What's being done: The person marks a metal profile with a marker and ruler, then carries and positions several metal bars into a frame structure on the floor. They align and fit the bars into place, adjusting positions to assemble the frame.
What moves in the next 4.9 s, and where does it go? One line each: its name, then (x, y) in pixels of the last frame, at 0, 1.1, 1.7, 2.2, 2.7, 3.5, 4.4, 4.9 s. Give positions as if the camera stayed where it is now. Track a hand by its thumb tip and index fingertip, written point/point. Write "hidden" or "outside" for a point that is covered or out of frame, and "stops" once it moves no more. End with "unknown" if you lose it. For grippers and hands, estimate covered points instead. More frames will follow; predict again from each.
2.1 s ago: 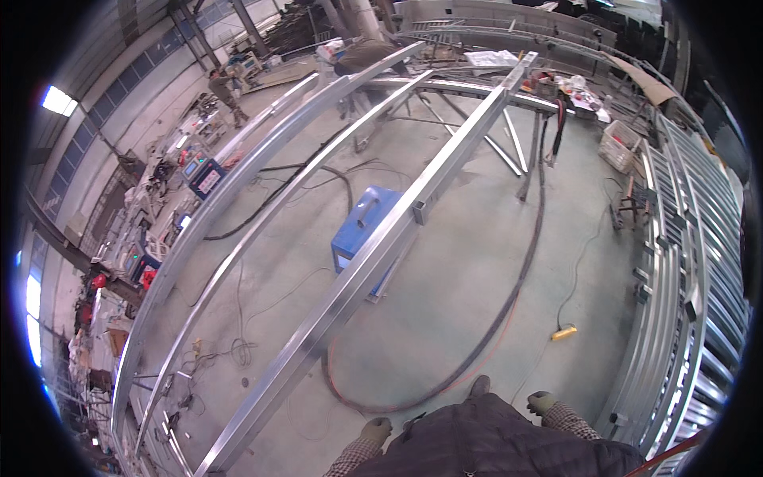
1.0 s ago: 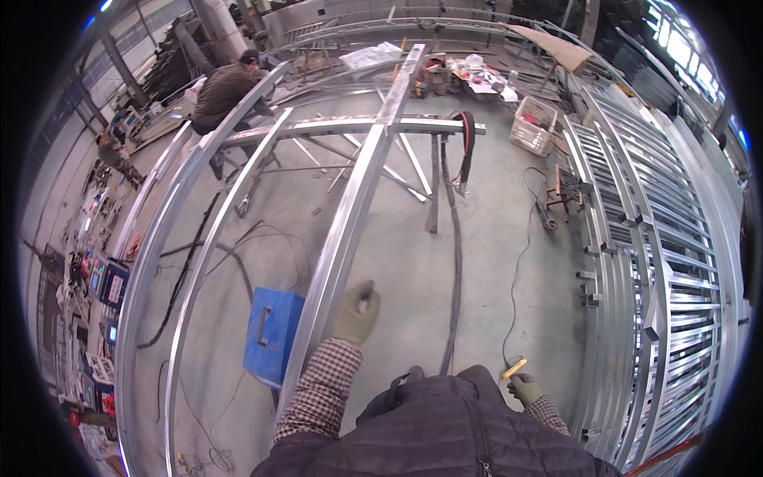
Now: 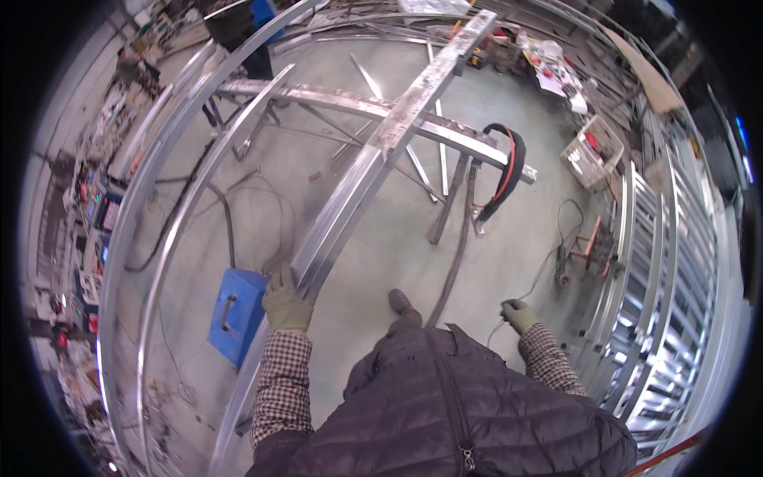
long silver rectangular metal tube: (284, 308) (276, 346) (307, 285) (308, 248) (306, 231) (313, 221) (314, 223) (311, 236)
left hand: (315, 291)/(284, 262) (318, 279)/(305, 262) (332, 292)/(303, 268) (331, 257)/(304, 248) (320, 242)/(320, 244) (321, 245)/(319, 247) (317, 248)/(315, 249) (301, 265)/(299, 265)
right hand: (503, 304)/(502, 305) (407, 136)/(401, 137) (403, 151)/(398, 148) (395, 149)/(391, 150) (381, 154)/(376, 152) (387, 151)/(378, 149) (379, 153)/(373, 149) (379, 152)/(374, 149)

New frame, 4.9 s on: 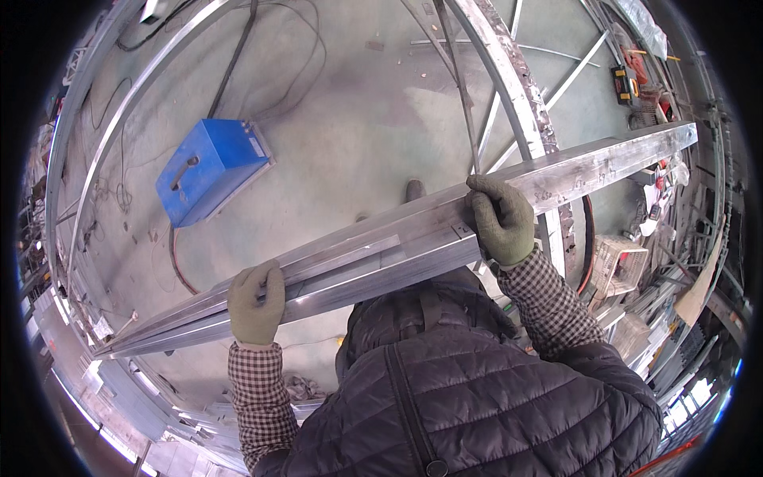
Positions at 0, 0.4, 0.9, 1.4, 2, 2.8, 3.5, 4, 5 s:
long silver rectangular metal tube: (304, 299) (289, 303) (270, 297) (276, 309) (295, 310) (302, 315) (301, 308) (307, 314) (314, 311)
shorter silver metal bar: (153, 10) (153, 10) (153, 10) (301, 83) (299, 126) (316, 131) (321, 143) (325, 149) (324, 154)
left hand: (277, 272)/(274, 264) (281, 265)/(276, 257) (285, 255)/(280, 245) (286, 259)/(283, 252) (281, 273)/(278, 265) (277, 278)/(275, 268) (327, 285)/(308, 257) (378, 316)/(363, 276) (380, 311)/(361, 275)
right hand: (474, 197)/(472, 181) (477, 187)/(472, 172) (459, 149)/(451, 136) (348, 198)/(349, 163) (339, 225)/(348, 199) (346, 230)/(357, 211) (354, 235)/(359, 214) (372, 247)/(358, 221) (352, 248)/(368, 218)

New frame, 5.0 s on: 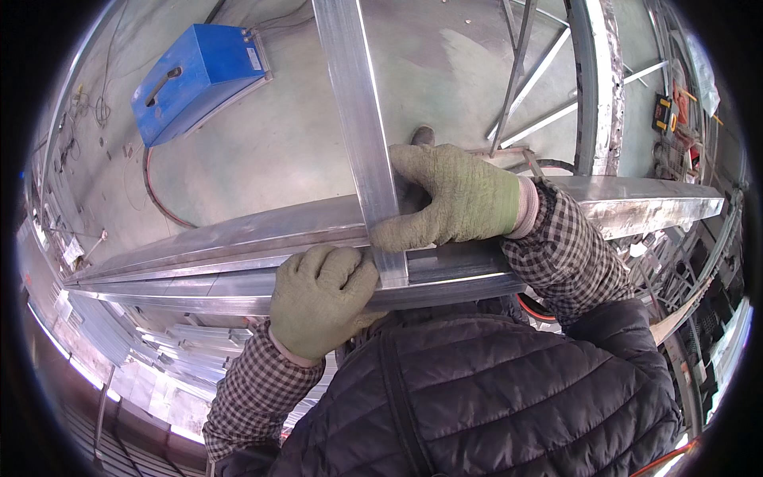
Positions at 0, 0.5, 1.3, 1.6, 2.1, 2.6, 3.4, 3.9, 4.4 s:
long silver rectangular metal tube: (304, 298) (303, 297) (224, 284) (212, 280) (216, 273) (211, 270) (277, 291) (293, 299) (298, 305)
shorter silver metal bar: (352, 89) (351, 85) outside outside outside outside (345, 53) (353, 101) (348, 112)
left hand: (384, 307)/(371, 263) (385, 310)/(371, 261) (382, 275)/(367, 225) (388, 266)/(373, 222) (377, 260)/(373, 220) (376, 259)/(369, 219) (376, 297)/(381, 237) (368, 305)/(378, 245) (374, 306)/(377, 246)
right hand: (377, 245)/(394, 191) (374, 248)/(390, 194) (375, 222)/(357, 176) (376, 203)/(356, 167) (377, 203)/(363, 169) (373, 198)/(363, 168) (499, 209)/(498, 176) (412, 243)/(423, 226) (403, 254)/(409, 232)

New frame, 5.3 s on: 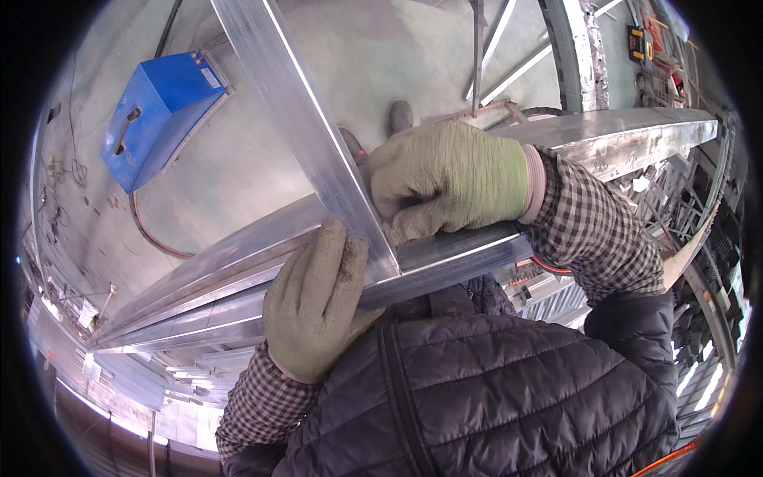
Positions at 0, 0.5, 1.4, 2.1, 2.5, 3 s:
long silver rectangular metal tube: (298, 314) (259, 269) (244, 247) stops
shorter silver metal bar: (284, 95) (256, 34) outside stops
handheld welding gun with black and red hose: hidden (524, 242) (498, 222) (454, 385) outside outside
left hand: (373, 296)/(355, 240) (354, 271)/(359, 217) (390, 321)/(386, 304) (422, 306)/(443, 281) (451, 405)/(457, 411) (551, 365)/(580, 344)
right hand: (390, 238)/(386, 213) (633, 216)/(630, 208) (503, 237)/(505, 226) (516, 398)/(519, 362) (515, 423)/(540, 388) (562, 393)/(572, 374)

